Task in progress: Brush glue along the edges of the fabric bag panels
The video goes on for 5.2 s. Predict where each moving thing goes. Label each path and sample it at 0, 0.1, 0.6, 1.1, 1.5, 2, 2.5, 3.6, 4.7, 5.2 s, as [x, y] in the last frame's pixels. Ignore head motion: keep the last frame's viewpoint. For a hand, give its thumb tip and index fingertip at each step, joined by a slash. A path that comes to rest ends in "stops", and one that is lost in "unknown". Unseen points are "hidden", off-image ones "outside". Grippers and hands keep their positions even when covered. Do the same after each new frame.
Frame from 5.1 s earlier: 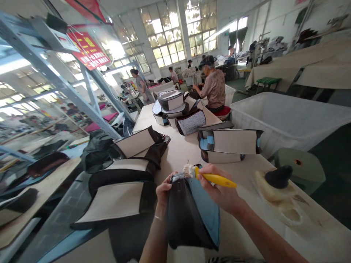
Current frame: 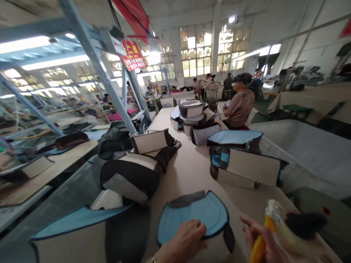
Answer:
yellow-handled glue brush: [266, 232] [269, 228] [244, 221] [261, 205] [245, 210] [260, 214] [304, 225] [239, 206] [228, 196] [209, 202]
black bag panel with blue lining and gray pocket: [193, 219] [199, 228] [195, 227] [204, 245] [206, 259] [207, 262] [216, 245] outside [206, 252] [205, 250]
left hand: [204, 251]/[203, 240] [216, 260]/[211, 257] [215, 195]/[213, 196] [221, 201]/[222, 204] [225, 209]/[226, 211] [229, 205]/[228, 217] [238, 208]/[235, 209] [220, 234]/[218, 224] [175, 208]/[183, 196] unknown
right hand: [247, 232]/[249, 231] [250, 232]/[252, 232] [232, 218]/[232, 219] [250, 203]/[250, 201] [237, 206]/[237, 208] [250, 207]/[250, 209] [291, 217]/[286, 212] [230, 197]/[232, 202] [220, 189]/[221, 194] [203, 197]/[203, 201]

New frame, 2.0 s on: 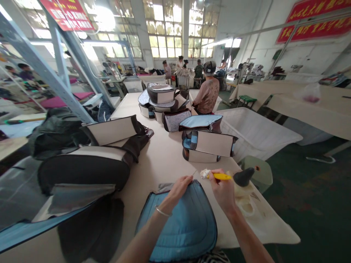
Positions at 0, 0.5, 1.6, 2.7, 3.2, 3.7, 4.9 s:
yellow-handled glue brush: [216, 175] [239, 174] [199, 171] [191, 165] [176, 174] [177, 173] [215, 172]
black bag panel with blue lining and gray pocket: [178, 221] [184, 206] [175, 224] [176, 213] [175, 213] [175, 212] [166, 207]
left hand: [195, 175]/[194, 185] [201, 175]/[199, 177] [185, 195]/[185, 190] [146, 188]/[154, 176] unknown
right hand: [209, 172]/[210, 174] [233, 171]/[231, 169] [192, 165]/[194, 169] [185, 161]/[186, 165] [171, 171]/[171, 175] [174, 172]/[174, 174] [208, 170]/[208, 170]

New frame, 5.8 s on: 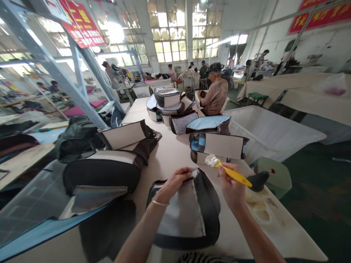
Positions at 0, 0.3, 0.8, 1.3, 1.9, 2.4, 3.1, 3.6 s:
yellow-handled glue brush: [228, 172] [215, 177] [214, 172] [209, 166] [202, 173] [206, 162] [212, 162] [206, 174]
black bag panel with blue lining and gray pocket: [184, 209] [196, 187] [202, 193] [203, 194] [202, 194] [202, 194] [201, 201] [186, 219]
left hand: [192, 174]/[193, 172] [188, 175]/[187, 171] [199, 182]/[196, 176] [200, 185]/[197, 177] [199, 185]/[195, 176] [196, 188]/[194, 178] [179, 198]/[181, 183] [162, 199]/[166, 194]
right hand: [219, 169]/[219, 167] [209, 173]/[213, 170] [207, 168]/[208, 168] [204, 165]/[206, 169] [196, 172]/[195, 175] [204, 157]/[204, 161] [203, 160]/[204, 163] [195, 175]/[195, 178]

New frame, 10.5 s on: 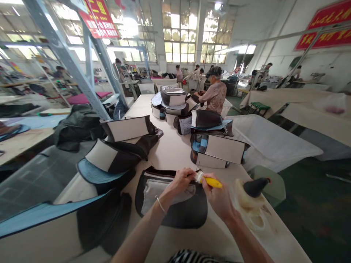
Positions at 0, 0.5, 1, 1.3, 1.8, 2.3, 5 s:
yellow-handled glue brush: [208, 180] [243, 177] [282, 228] [268, 224] [276, 233] [246, 185] [184, 172]
black bag panel with patterned lining: [171, 197] [179, 190] [180, 187] [181, 184] [181, 185] [186, 188] [147, 217]
left hand: [196, 175]/[196, 180] [196, 167]/[196, 169] unknown
right hand: [206, 177]/[205, 176] [237, 174]/[234, 175] [280, 221]/[276, 224] [267, 219]/[264, 221] [274, 228]/[271, 227] [236, 181]/[234, 180] [175, 169]/[175, 170]

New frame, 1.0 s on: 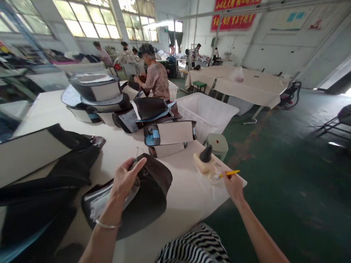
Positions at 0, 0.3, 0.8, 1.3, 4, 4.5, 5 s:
yellow-handled glue brush: [226, 175] [219, 177] [224, 180] [191, 163] [119, 186] [139, 185] [171, 167]
black bag panel with patterned lining: [129, 200] [129, 197] [130, 197] [134, 199] outside [98, 255] [134, 212]
right hand: [224, 171]/[223, 174] [218, 174]/[217, 175] [222, 178]/[221, 178] [182, 163]/[182, 162] [103, 190]/[107, 189] [134, 192]/[134, 192] [161, 176]/[165, 174]

